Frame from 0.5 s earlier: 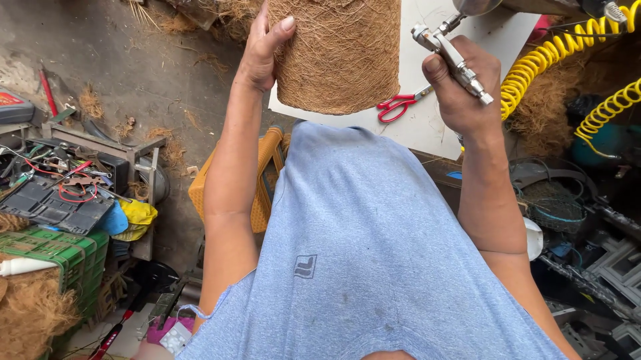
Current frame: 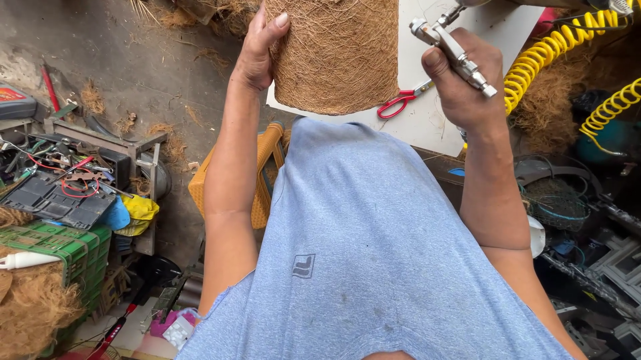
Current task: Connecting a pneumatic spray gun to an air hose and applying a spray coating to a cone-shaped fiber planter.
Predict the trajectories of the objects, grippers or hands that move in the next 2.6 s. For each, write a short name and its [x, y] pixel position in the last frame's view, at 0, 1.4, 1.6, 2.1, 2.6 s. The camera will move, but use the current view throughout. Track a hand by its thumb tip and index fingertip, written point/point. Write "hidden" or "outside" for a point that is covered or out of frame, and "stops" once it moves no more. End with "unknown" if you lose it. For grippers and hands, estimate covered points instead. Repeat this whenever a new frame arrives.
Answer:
brown coconut fiber planter: [335, 52] [334, 49] [334, 49] [333, 49] [322, 14]
silver pneumatic spray gun: [450, 45] [438, 61] [441, 64] [419, 81] [499, 92]
left hand: [285, 21]/outside [277, 17]/outside [276, 15]/outside [275, 17]/outside [327, 31]/outside
right hand: [426, 50]/[447, 72] [417, 67]/[431, 81] [419, 69]/[440, 86] [395, 89]/[423, 103] [489, 120]/[463, 93]

